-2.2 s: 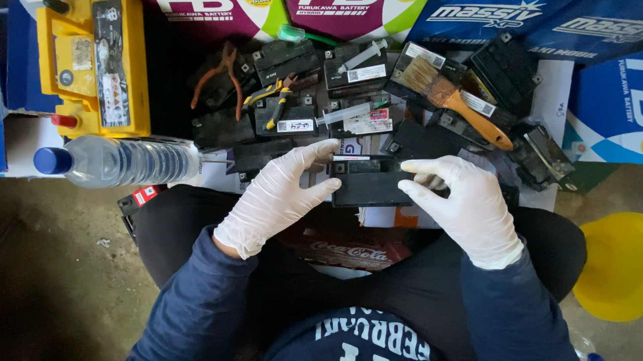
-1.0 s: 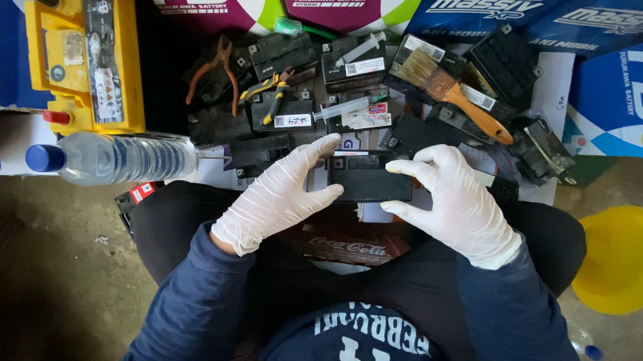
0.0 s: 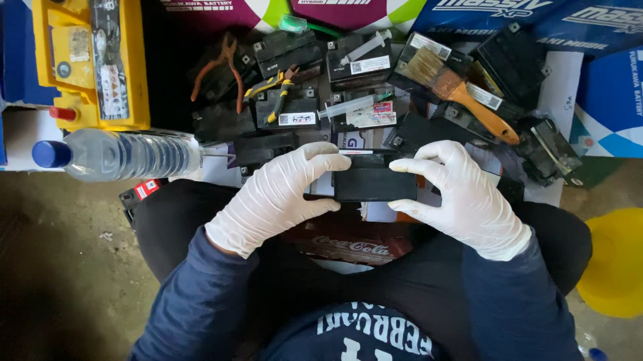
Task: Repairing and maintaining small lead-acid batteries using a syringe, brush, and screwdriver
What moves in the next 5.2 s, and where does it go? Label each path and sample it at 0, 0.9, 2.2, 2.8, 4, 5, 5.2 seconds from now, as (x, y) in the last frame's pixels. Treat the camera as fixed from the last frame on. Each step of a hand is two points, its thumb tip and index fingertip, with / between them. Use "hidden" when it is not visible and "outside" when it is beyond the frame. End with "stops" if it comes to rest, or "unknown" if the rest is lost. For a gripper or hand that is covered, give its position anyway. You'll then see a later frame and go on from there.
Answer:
left hand: (331, 208)/(347, 162) (345, 189)/(345, 147) (349, 170)/(354, 145) (345, 172)/(342, 138) (344, 184)/(336, 137) stops
right hand: (396, 205)/(395, 162) (399, 193)/(406, 150) (398, 169)/(397, 142) (414, 167)/(406, 141) (407, 168)/(407, 138) (414, 174)/(406, 140) (412, 183)/(408, 139)

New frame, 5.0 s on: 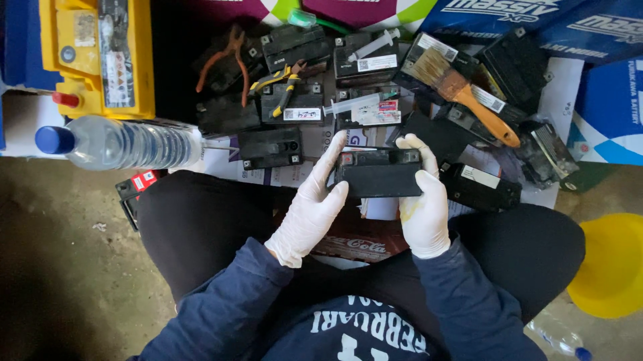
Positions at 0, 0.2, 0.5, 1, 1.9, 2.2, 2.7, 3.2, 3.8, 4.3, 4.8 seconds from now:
left hand: (343, 183)/(340, 134) (345, 182)/(341, 134) (351, 187)/(340, 134) (353, 178)/(348, 133) (361, 165)/(356, 143) (368, 163)/(360, 145) (354, 158)/(357, 136) (342, 158)/(355, 137) (358, 172)/(354, 134) (359, 206)/(365, 144) (357, 200)/(370, 143)
right hand: (418, 174)/(411, 140) (415, 183)/(412, 139) (405, 190)/(412, 141) (414, 174)/(409, 141) (409, 162)/(401, 147) (396, 164)/(399, 146) (406, 164)/(412, 138) (378, 198)/(390, 157) (372, 204)/(379, 158) (383, 206)/(393, 162) (376, 206)/(392, 167)

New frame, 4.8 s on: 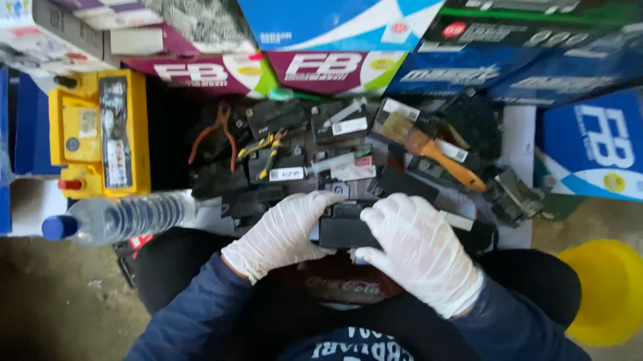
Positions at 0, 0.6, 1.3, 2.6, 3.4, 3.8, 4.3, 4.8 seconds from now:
flat black battery cover: (357, 233) (355, 226) (398, 221) (409, 227) (382, 209) (375, 216) (366, 215) (362, 227)
right hand: (358, 256)/(369, 219) (362, 227)/(365, 224) (408, 232)/(414, 203) (413, 237)/(440, 197) (391, 213)/(410, 174) (385, 215)/(390, 188) (374, 215)/(376, 198) (375, 228)/(372, 205)

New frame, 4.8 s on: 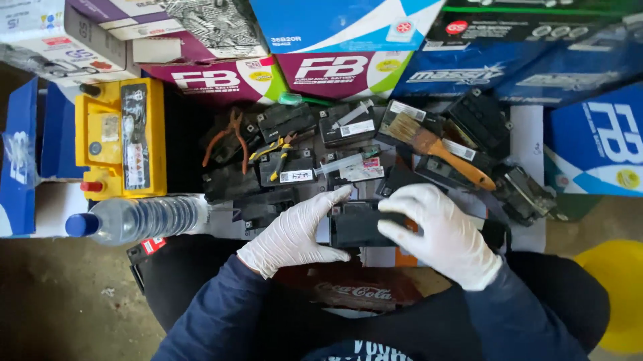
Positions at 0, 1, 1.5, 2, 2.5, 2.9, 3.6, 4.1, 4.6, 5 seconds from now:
left hand: (347, 258)/(352, 189) (353, 253)/(358, 209) (339, 239)/(340, 202) (335, 230)/(339, 198) (338, 228)/(342, 197) (339, 231)/(343, 197) (340, 223)/(345, 198) stops
right hand: (385, 228)/(381, 205) (373, 248)/(374, 205) (374, 248)/(377, 211) (388, 250)/(391, 206) (399, 217)/(394, 196) (395, 215)/(391, 196) (387, 216)/(388, 198) (400, 215)/(394, 198) (402, 219)/(392, 198) (393, 220)/(389, 199)

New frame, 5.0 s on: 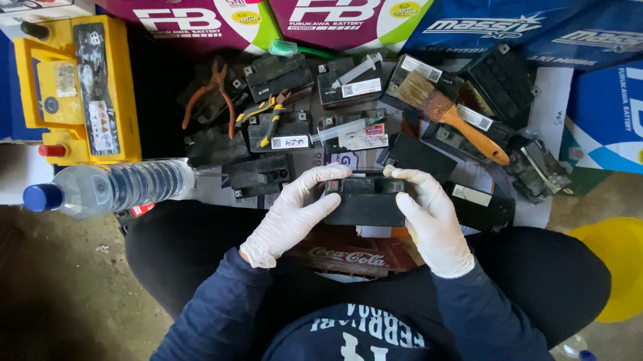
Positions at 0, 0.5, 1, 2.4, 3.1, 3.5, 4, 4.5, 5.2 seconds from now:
left hand: (339, 196)/(347, 169) (340, 210)/(340, 161) (342, 211)/(339, 162) (331, 226)/(329, 191) (331, 227)/(327, 201) (335, 221)/(329, 204) (336, 221)/(331, 196) (323, 221)/(322, 206) (316, 226)/(327, 208)
right hand: (396, 197)/(393, 173) (397, 197)/(393, 170) (393, 202)/(396, 168) (397, 229)/(408, 193) (401, 229)/(410, 211) (406, 231)/(410, 214) (401, 229)/(411, 202) (403, 229)/(412, 205) (413, 225)/(412, 204)

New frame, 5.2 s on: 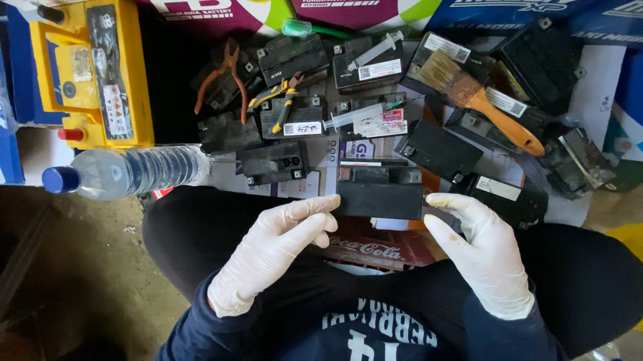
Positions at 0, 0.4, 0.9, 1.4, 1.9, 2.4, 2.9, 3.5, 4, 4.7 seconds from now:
small black lead-acid battery: (380, 192) (380, 192) (380, 192) (364, 191) (363, 191) (361, 191) (361, 192) (357, 194) (363, 192) (371, 191)
flat black battery cover: (380, 201) (380, 201) (380, 201) (362, 203) (361, 204) (360, 203) (356, 204) (354, 205) (358, 204) (364, 202)
left hand: (325, 218)/(338, 200) (320, 210)/(338, 199) (335, 221)/(332, 164) (357, 222)/(352, 161) (353, 215)/(350, 178) (354, 214)/(348, 187) (352, 218)/(348, 172) (350, 218)/(345, 173) (355, 216)/(347, 167) (353, 216)/(349, 163)
right hand: (430, 220)/(430, 197) (433, 218)/(431, 197) (413, 218)/(413, 195) (341, 187)/(345, 191) (333, 189)/(337, 192) (349, 190)/(343, 195) (336, 185)/(343, 190) (332, 200)/(338, 203) (327, 204)/(333, 201) (336, 192)/(339, 187)

